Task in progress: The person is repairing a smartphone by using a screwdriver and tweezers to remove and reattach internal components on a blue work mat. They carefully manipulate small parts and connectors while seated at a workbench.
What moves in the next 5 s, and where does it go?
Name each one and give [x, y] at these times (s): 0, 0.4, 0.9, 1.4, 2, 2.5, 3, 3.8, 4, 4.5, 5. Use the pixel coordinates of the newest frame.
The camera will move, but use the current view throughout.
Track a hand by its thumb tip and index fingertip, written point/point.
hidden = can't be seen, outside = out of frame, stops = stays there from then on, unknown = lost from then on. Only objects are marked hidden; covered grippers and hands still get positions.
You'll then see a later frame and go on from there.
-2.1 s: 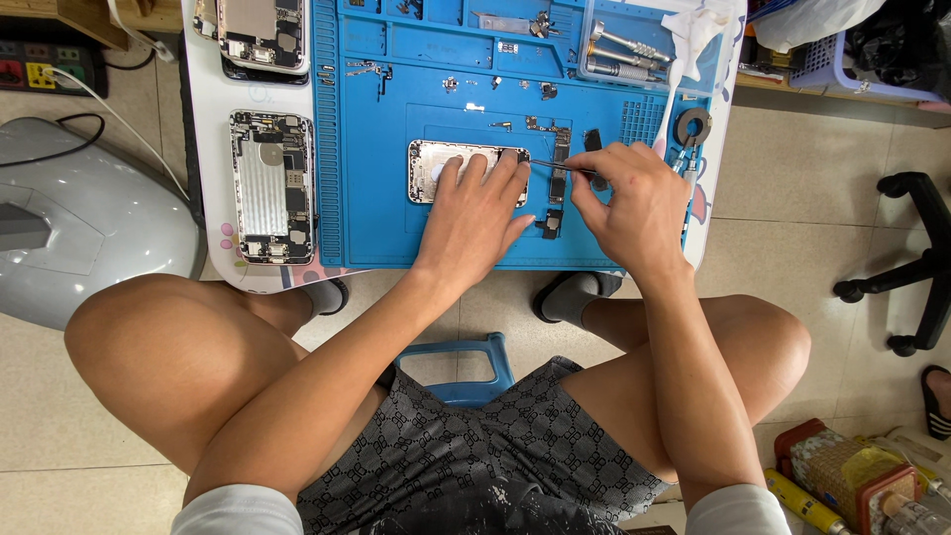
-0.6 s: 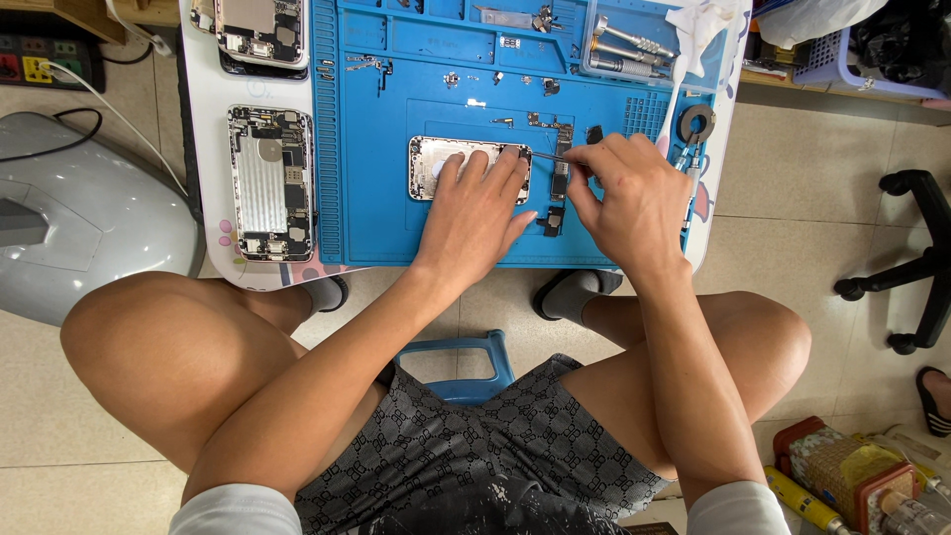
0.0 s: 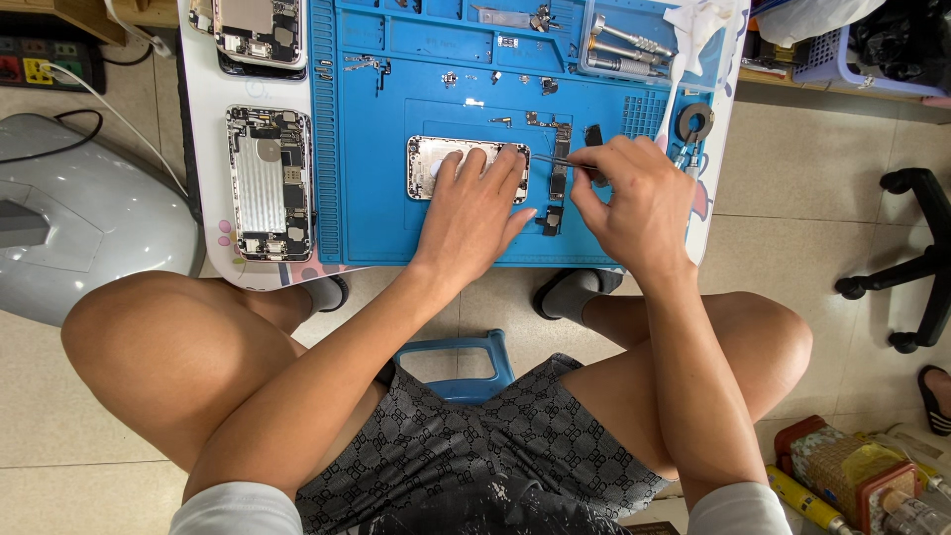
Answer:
curved metal tweezers: [572, 163] [574, 171] [570, 170] [568, 162] [567, 159] [572, 159] [625, 142] [634, 158] [621, 160] stops
left hand: [533, 209]/[521, 162] [534, 208]/[521, 161] [534, 207]/[521, 160] [533, 208]/[521, 161] [532, 208]/[525, 162] [532, 209]/[526, 163] [531, 211]/[525, 164] [536, 209]/[520, 159] [537, 206]/[521, 158] [533, 207]/[524, 162] [509, 195]/[509, 171]
right hand: [582, 165]/[574, 166] [584, 173]/[575, 173] [579, 168]/[570, 171] [579, 164]/[570, 165] [577, 158]/[568, 157] [580, 158]/[572, 159] [633, 148]/[628, 139] [634, 166]/[642, 164] [620, 178]/[630, 176] [623, 170]/[631, 168] [564, 229]/[564, 208]

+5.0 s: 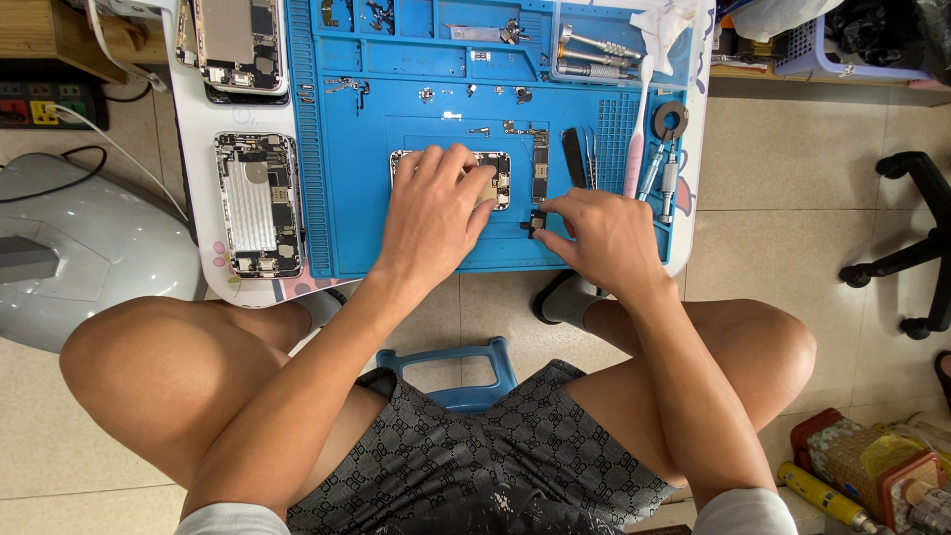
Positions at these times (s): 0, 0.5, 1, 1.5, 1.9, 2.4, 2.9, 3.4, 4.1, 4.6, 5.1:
small black camera module with flex cable: [536, 223] [536, 224] [550, 210] [513, 157] [497, 168] [488, 162] [494, 165] stops
left hand: [490, 202]/[489, 179] [485, 203]/[486, 178] [471, 195]/[476, 169] [472, 201]/[476, 173] [476, 178]/[472, 173] [476, 171]/[469, 177] [478, 178]/[470, 175] [483, 182]/[476, 167] [488, 190]/[475, 164] stops
right hand: [546, 231]/[545, 212] [545, 234]/[546, 213] [557, 213]/[570, 201] [528, 160]/[512, 124] [515, 159]/[502, 156] [503, 154]/[497, 157] [511, 170]/[516, 162] [510, 167]/[512, 160] [506, 166]/[511, 159] [506, 166]/[509, 157] [516, 161]/[515, 155]

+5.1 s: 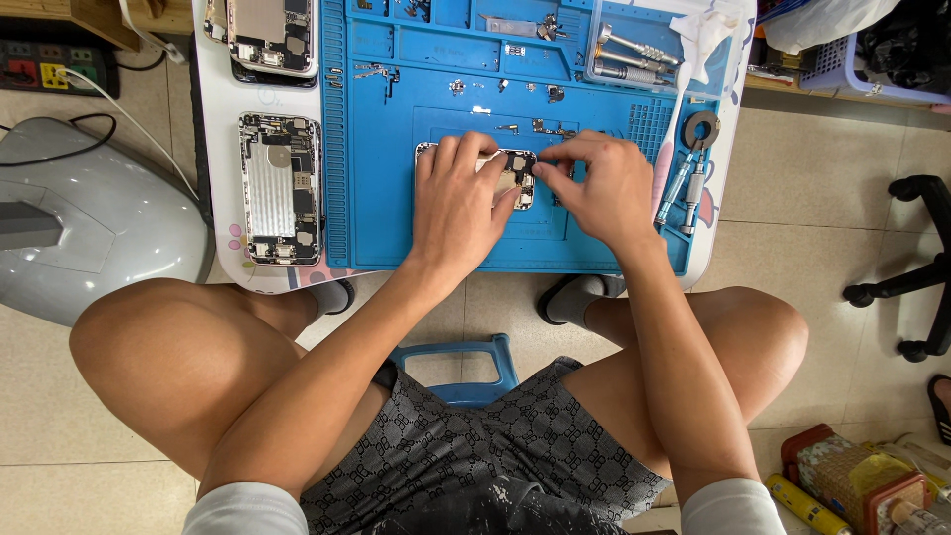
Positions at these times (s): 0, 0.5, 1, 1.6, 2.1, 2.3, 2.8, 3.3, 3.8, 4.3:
left hand: [515, 190]/[503, 165] [513, 191]/[504, 164] [511, 192]/[505, 166] [505, 189]/[504, 170] [505, 179]/[503, 162] [499, 163]/[507, 152] [501, 157]/[509, 147] [495, 167]/[498, 169] [497, 177]/[498, 173] [499, 185]/[495, 182]
right hand: [544, 162]/[543, 156] [541, 154]/[539, 154] [529, 150]/[539, 153] [524, 156]/[538, 153] [528, 156]/[537, 152] [528, 157]/[529, 156] [527, 161]/[525, 158] [515, 163]/[525, 157] [515, 162]/[524, 162] [510, 166]/[512, 164]

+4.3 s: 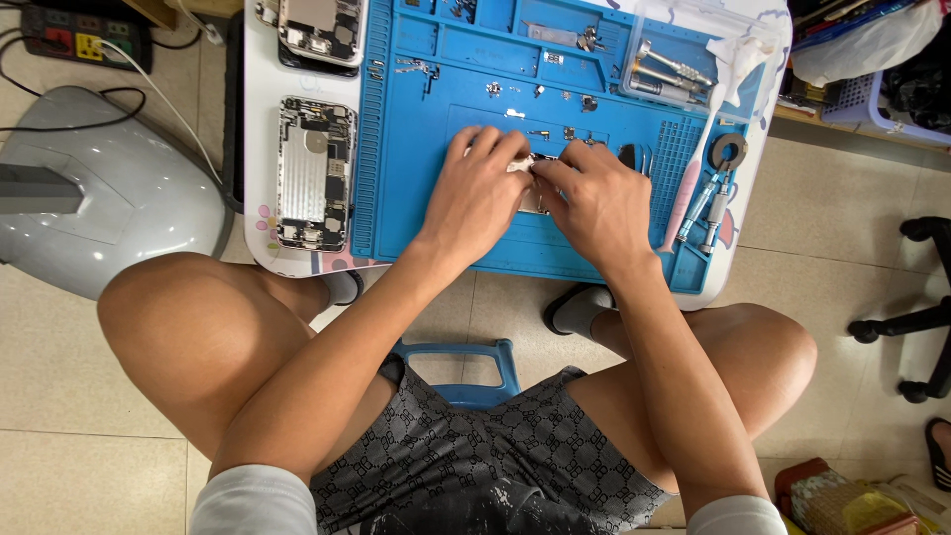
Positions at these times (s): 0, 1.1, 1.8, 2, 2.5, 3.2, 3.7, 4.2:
small black camera module with flex cable: [533, 163] [540, 164] [548, 167] [553, 170] [606, 160] [618, 219] [623, 239] [621, 242]
left hand: [526, 189]/[523, 186] [523, 190]/[527, 182] [524, 193]/[528, 177] [525, 195]/[529, 177] [530, 186]/[539, 178] [534, 179]/[540, 183] [537, 173]/[538, 180] [534, 171]/[535, 174]
right hand: [540, 171]/[543, 169] [547, 167]/[552, 166] [557, 172]/[558, 161] [562, 182]/[563, 163] [612, 162]/[611, 151] [627, 224]/[624, 211] [630, 238]/[629, 228] [647, 181]/[655, 185]

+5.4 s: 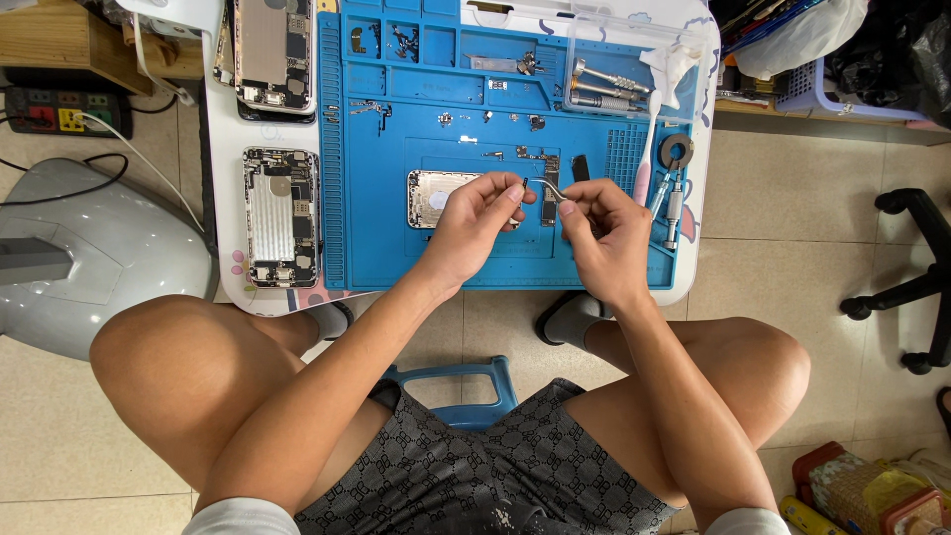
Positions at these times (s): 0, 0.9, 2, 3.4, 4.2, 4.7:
curved metal tweezers: [565, 199] [562, 205] [568, 211] [533, 206] [559, 200] [552, 204]
left hand: [519, 191]/[529, 191] [512, 186]/[531, 191] [519, 185]/[532, 184] [505, 213]/[511, 197] [494, 218]/[509, 196] [494, 217]/[510, 196]
right hand: [566, 201]/[560, 197] [570, 195]/[558, 194] [564, 206]/[558, 203] [545, 209]/[528, 199] [550, 190]/[544, 188] [544, 194]/[536, 194]

